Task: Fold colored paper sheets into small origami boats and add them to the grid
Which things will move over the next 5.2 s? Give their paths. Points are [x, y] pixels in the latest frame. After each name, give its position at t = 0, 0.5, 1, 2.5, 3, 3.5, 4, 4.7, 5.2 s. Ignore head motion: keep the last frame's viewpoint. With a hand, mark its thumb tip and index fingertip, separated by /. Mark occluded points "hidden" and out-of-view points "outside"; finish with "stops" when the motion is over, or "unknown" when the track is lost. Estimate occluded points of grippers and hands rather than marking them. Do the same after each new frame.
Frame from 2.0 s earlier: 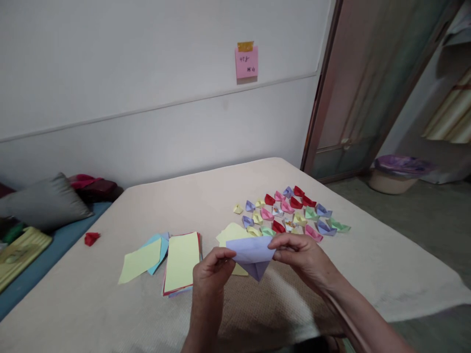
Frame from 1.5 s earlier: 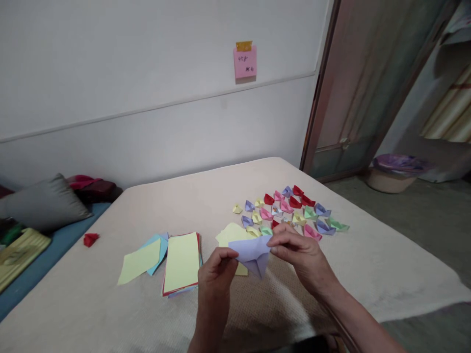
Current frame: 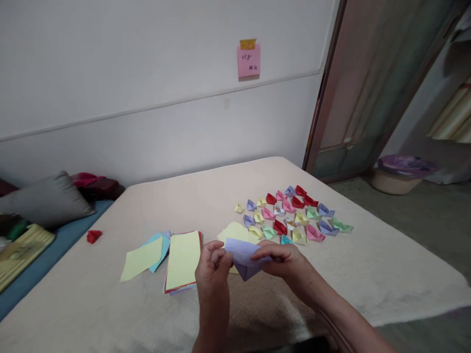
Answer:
left hand: [230, 249]/[223, 246] [234, 251]/[222, 242] [234, 252]/[229, 243] [231, 249]/[227, 242] [245, 255]/[248, 265] [251, 262]/[249, 254] [244, 255]/[244, 247] [247, 256]/[244, 259] [246, 256]/[244, 259]
right hand: [263, 268]/[253, 260] [261, 271]/[247, 260] [266, 269]/[254, 256] [267, 272]/[252, 263] [268, 267]/[256, 251] [265, 252]/[262, 234] [264, 253]/[263, 238] stops

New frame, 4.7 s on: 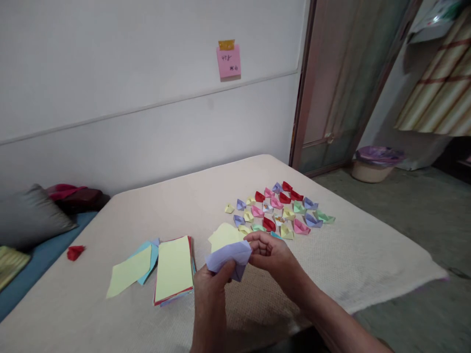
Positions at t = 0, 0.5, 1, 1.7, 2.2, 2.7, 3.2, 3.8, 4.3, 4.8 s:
lavender origami paper: [232, 257] [231, 256] [233, 257] [230, 256] [233, 256] [237, 248] [227, 251] [234, 258] [236, 266] [236, 266]
left hand: [234, 258]/[232, 261] [233, 258]/[232, 261] [238, 261]/[238, 257] [235, 259]/[236, 258] [233, 259]/[236, 257] [240, 265]/[236, 252] [222, 256]/[222, 250] [222, 258]/[223, 256] [221, 261]/[221, 257] [226, 264]/[222, 264]
right hand: [247, 258]/[246, 243] [249, 255]/[248, 240] [244, 260]/[245, 244] [248, 243]/[247, 252] [247, 247]/[253, 263] [250, 244]/[254, 261] [248, 247]/[249, 242] [248, 260]/[245, 258] [252, 261]/[244, 257] [252, 262]/[247, 268]

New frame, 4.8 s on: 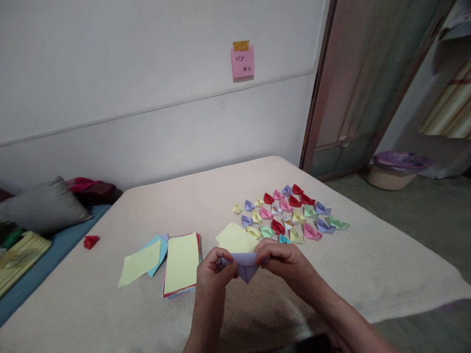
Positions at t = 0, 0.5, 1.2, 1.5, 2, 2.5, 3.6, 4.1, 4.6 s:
lavender origami paper: [246, 265] [253, 278] [247, 276] [248, 277] [246, 277] [248, 274] [250, 271] [252, 272] [253, 272]
left hand: [236, 262]/[231, 262] [247, 266]/[236, 253] [237, 260]/[239, 259] [240, 260]/[240, 263] [240, 257]/[243, 265] [236, 257]/[224, 242] [247, 264]/[244, 274] [249, 263]/[247, 275] [251, 265]/[250, 276]
right hand: [262, 262]/[258, 267] [256, 273]/[256, 264] [245, 268]/[244, 264] [244, 267]/[243, 262] [244, 270]/[239, 266] [252, 267]/[249, 254] [261, 251]/[260, 241] [261, 256]/[260, 246] [259, 255]/[258, 255]

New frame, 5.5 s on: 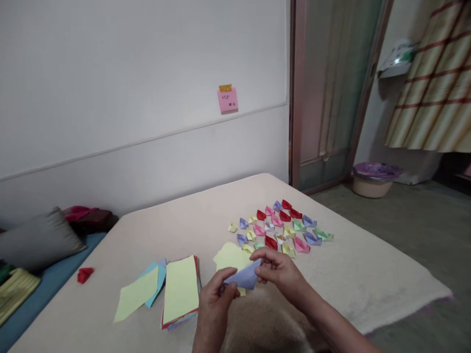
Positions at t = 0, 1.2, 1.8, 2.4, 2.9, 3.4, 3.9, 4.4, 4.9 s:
lavender origami paper: [246, 277] [245, 283] [244, 283] [250, 288] [243, 283] [242, 283] [239, 276] [243, 285] [241, 277]
left hand: [237, 282]/[236, 270] [238, 294]/[234, 288] [236, 290]/[239, 288] [236, 286]/[237, 285] [238, 274]/[240, 281] [238, 273]/[242, 276] [239, 276]/[242, 274] [240, 279]/[234, 270] [238, 281]/[235, 271]
right hand: [254, 268]/[251, 260] [259, 276]/[250, 278] [258, 284]/[252, 284] [260, 270]/[260, 274] [244, 270]/[248, 282] [243, 272]/[247, 278] [244, 276]/[245, 267] [244, 280]/[246, 271] [247, 273]/[246, 269]

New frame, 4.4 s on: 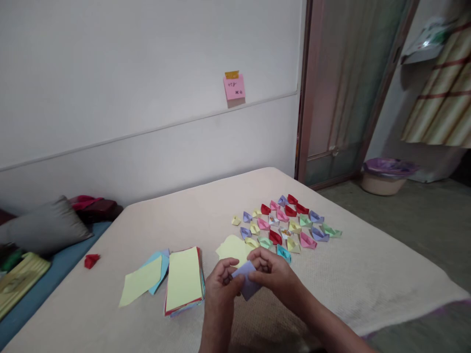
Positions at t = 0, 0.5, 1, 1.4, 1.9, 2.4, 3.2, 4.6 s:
lavender origami paper: [247, 278] [246, 270] [246, 273] [246, 266] [248, 267] [247, 264] [236, 260] [245, 273]
left hand: [244, 272]/[238, 263] [242, 274]/[239, 264] [245, 273]/[243, 269] [239, 273]/[240, 271] [247, 276]/[243, 271] [245, 274]/[242, 267] [238, 266]/[241, 275] [245, 275]/[238, 272]
right hand: [249, 274]/[251, 265] [253, 267]/[251, 263] [252, 273]/[248, 271] [258, 270]/[250, 270] [255, 269]/[258, 265] [255, 265]/[264, 260] [246, 266]/[248, 269] [256, 271]/[251, 275]

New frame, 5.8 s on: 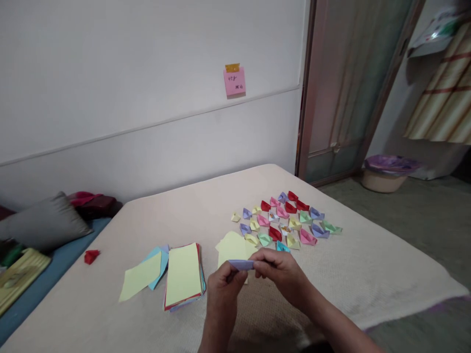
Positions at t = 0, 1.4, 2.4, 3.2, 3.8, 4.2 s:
left hand: [247, 271]/[248, 276] [244, 264]/[254, 277] [246, 275]/[238, 260] [247, 274]/[242, 260] stops
right hand: [253, 264]/[252, 270] [251, 267]/[256, 276] [253, 265]/[253, 267] [251, 266]/[250, 259] [249, 269]/[243, 264] [247, 267]/[241, 265]

